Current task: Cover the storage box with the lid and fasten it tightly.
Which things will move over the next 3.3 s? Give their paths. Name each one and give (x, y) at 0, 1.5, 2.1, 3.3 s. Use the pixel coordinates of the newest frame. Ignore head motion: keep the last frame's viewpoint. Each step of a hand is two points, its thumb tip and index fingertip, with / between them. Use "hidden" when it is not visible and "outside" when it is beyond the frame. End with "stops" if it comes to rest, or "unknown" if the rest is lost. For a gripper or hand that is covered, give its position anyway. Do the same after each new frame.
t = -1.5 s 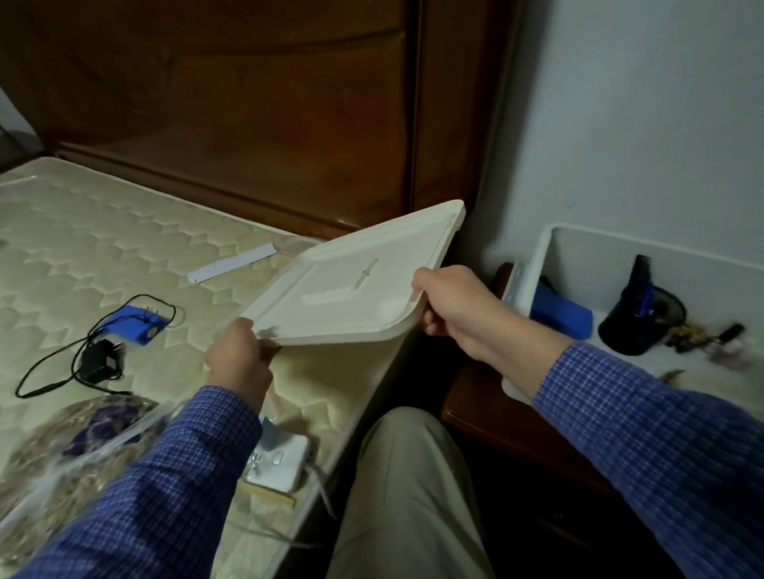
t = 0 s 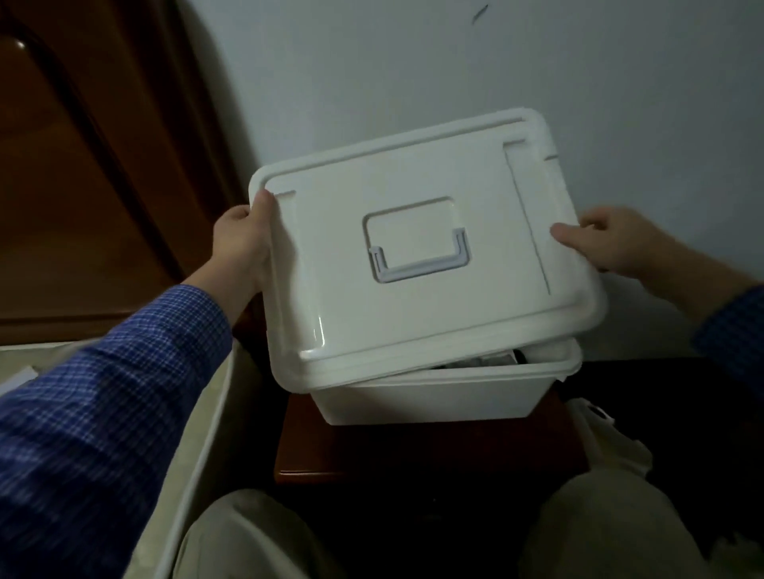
white plastic lid with gray handle: (420, 245) (425, 299) stops
left hand: (268, 189)/(273, 207) (327, 298)/(284, 295) (320, 310)/(303, 322) (302, 390)/(266, 385)
right hand: (551, 229)/(580, 254) (518, 283)/(563, 274) (521, 300)/(551, 300) (549, 342)/(554, 335)

